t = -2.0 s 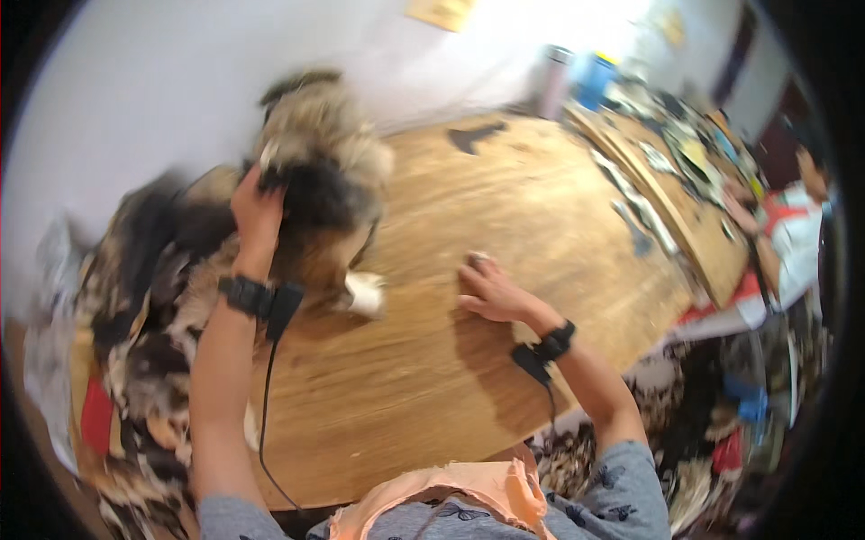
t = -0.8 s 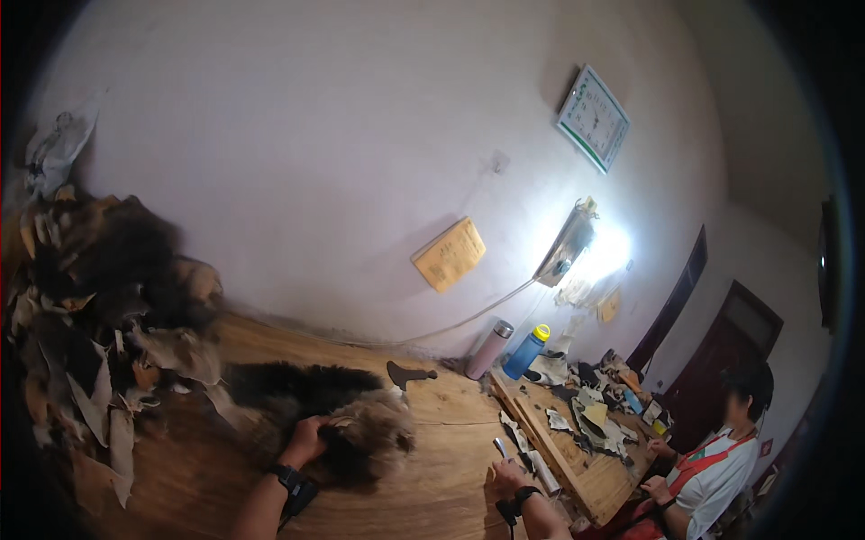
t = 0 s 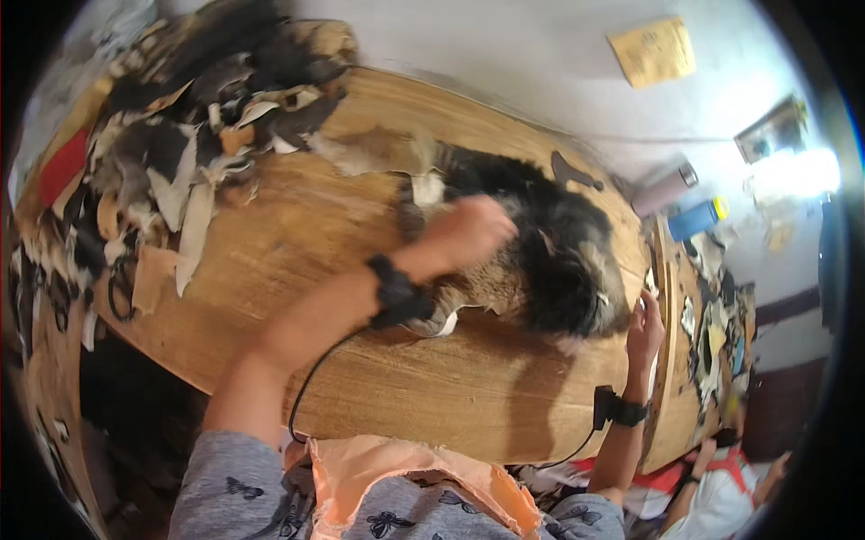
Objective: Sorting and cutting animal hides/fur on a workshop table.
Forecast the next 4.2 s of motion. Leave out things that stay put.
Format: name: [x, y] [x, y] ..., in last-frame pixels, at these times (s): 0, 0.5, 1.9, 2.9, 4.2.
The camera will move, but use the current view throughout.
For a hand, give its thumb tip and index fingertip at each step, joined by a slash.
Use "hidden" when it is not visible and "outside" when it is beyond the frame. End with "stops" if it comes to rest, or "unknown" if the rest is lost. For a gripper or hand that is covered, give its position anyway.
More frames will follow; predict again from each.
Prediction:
large fur hide with white underside: [507, 236] [508, 240] [466, 162] [476, 206] [531, 283]
left hand: [507, 238]/[508, 231] [432, 194]/[418, 210] [341, 9]/outside [368, 205]/[388, 213] [362, 199]/[362, 194]
right hand: [637, 307]/[643, 294] [536, 273]/[541, 255] [649, 225]/[648, 227] [637, 246]/[634, 251] [689, 322]/[689, 314]

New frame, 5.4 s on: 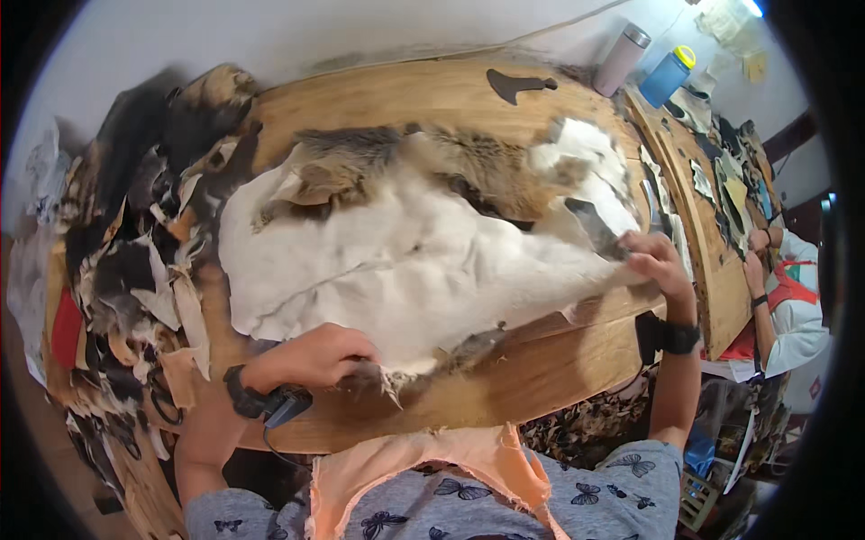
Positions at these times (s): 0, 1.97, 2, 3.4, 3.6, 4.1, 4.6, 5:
large fur hide with white underside: [426, 250] [463, 265] [463, 265] [438, 241] [420, 240] [420, 236] [421, 246] [406, 242]
left hand: [358, 367]/[375, 362] [396, 282]/[390, 232] [396, 282]/[389, 232] [351, 375]/[369, 345] [340, 367]/[357, 352] [357, 351]/[363, 344] [366, 367]/[368, 358] [359, 378]/[363, 364]
right hand: [631, 263]/[646, 268] [583, 234]/[587, 206] [586, 230]/[594, 202] [566, 341]/[563, 317] [566, 338]/[566, 315] [627, 342]/[618, 340] [569, 353]/[560, 345] [509, 313]/[501, 264]

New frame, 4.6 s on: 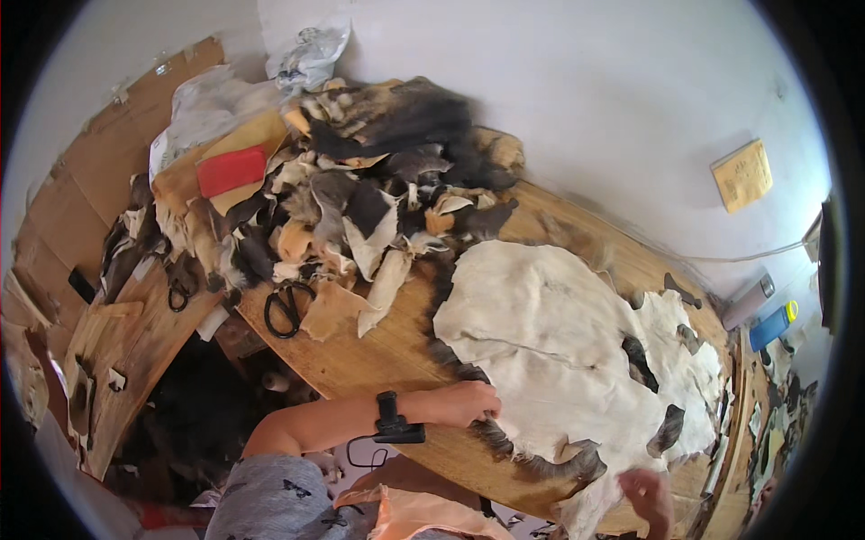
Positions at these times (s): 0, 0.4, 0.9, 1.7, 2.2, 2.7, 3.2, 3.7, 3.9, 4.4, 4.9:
large fur hide with white underside: [588, 364] [585, 356] [570, 348] [557, 322] stops
red rectangular pouch: [231, 171] [231, 171] [231, 171] [231, 171] [231, 171] [231, 171] [231, 171] [234, 173] [237, 177] [191, 151] [187, 154]
plain tan paper template with white back: [253, 140] [253, 140] [253, 140] [253, 140] [253, 140] [253, 140] [253, 140] [253, 140] [253, 140] [253, 140] [245, 164]
black and tan fur piece: [385, 119] [385, 119] [385, 119] [399, 120] [398, 127] [405, 119] [396, 125] stops
left hand: [483, 422]/[491, 417] [476, 425]/[486, 418] [455, 400]/[458, 395] [386, 161]/[387, 138] [389, 155]/[403, 118] [385, 137]/[387, 116] [204, 168]/[204, 171] [213, 159]/[206, 153] [223, 172]/[217, 170] [174, 144]/[170, 145] [222, 148]/[216, 147]
right hand: [621, 489]/[618, 481] [592, 447]/[609, 411] [606, 439]/[614, 406] [532, 359]/[549, 328] [529, 362]/[547, 333] [526, 362]/[544, 332] [536, 355]/[554, 329] stops

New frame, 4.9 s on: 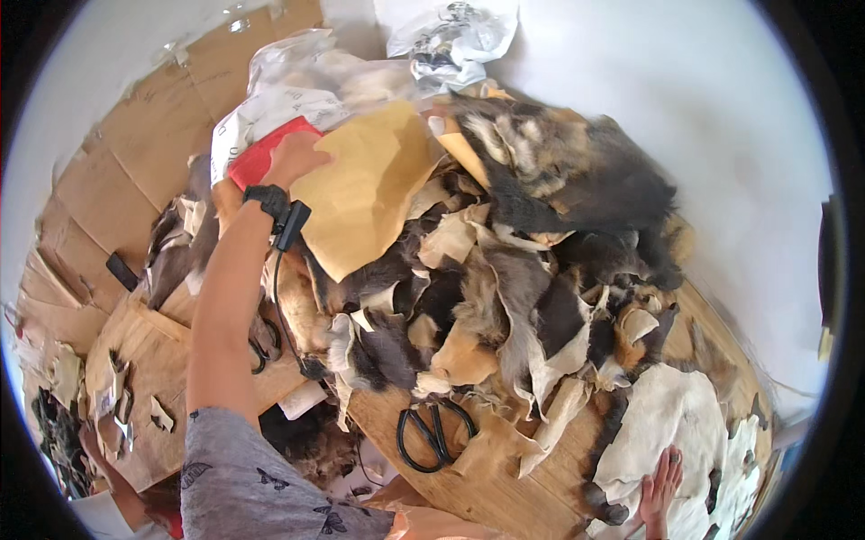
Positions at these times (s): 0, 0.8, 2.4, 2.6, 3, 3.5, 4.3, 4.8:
red rectangular pouch: [270, 151] [277, 170] [277, 170] [277, 170] hidden hidden hidden hidden
plain tan paper template with white back: [362, 182] [775, 288] [734, 375] stops
black and tan fur piece: [568, 169] [568, 169] [385, 142] [351, 160] [367, 220] stops
tan paper template with red print: [462, 154] [462, 154] [462, 154] [462, 154] [571, 182] [579, 150] [357, 139] [441, 191]
left hand: [326, 150]/[316, 144] [764, 322]/[766, 304] [319, 101]/[317, 104] [287, 141]/[267, 147] [485, 209]/[507, 163] [496, 156]/[504, 139] [354, 162]/[349, 138] [491, 282]/[488, 280]

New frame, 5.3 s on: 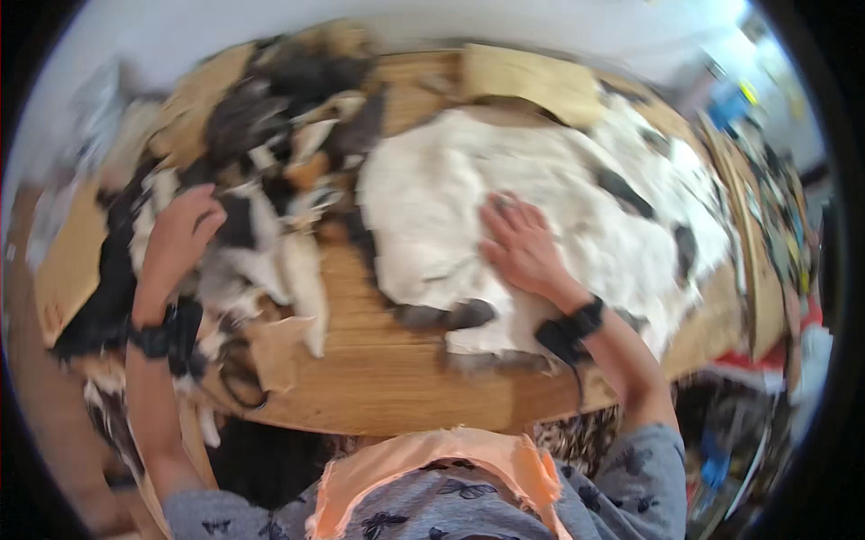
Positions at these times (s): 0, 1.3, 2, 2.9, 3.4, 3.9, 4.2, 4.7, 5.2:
large fur hide with white underside: [541, 223] [541, 223] [541, 223] [541, 223] [541, 223] [541, 223] [541, 223] [558, 240] [569, 237]
plain tan paper template with white back: [530, 81] [530, 81] [530, 81] [468, 34] [153, 135] [139, 167] [198, 190] [142, 218] [142, 218]
left hand: [220, 221]/[216, 215] [482, 278]/[485, 232] [496, 248]/[496, 215] [376, 44]/[368, 29] [107, 255]/[91, 243] [83, 291]/[70, 289] [229, 169]/[222, 149] [519, 117]/[496, 102] [564, 97]/[554, 76]
right hand: [488, 246]/[488, 208] [649, 251]/[662, 222] [659, 250]/[669, 224] unknown

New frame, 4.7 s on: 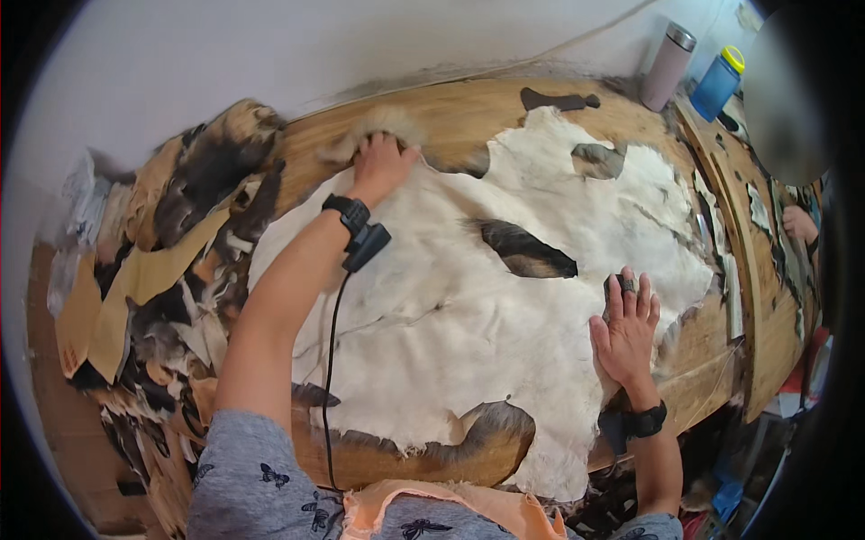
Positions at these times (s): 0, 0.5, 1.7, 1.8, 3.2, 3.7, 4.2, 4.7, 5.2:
left hand: [420, 158]/[398, 145] [455, 126]/[447, 101] [319, 302]/[317, 288] [314, 304]/[312, 290] [358, 337]/[357, 301] [351, 348]/[351, 310] [347, 352]/[347, 314] [334, 353]/[338, 314] [328, 343]/[332, 318]

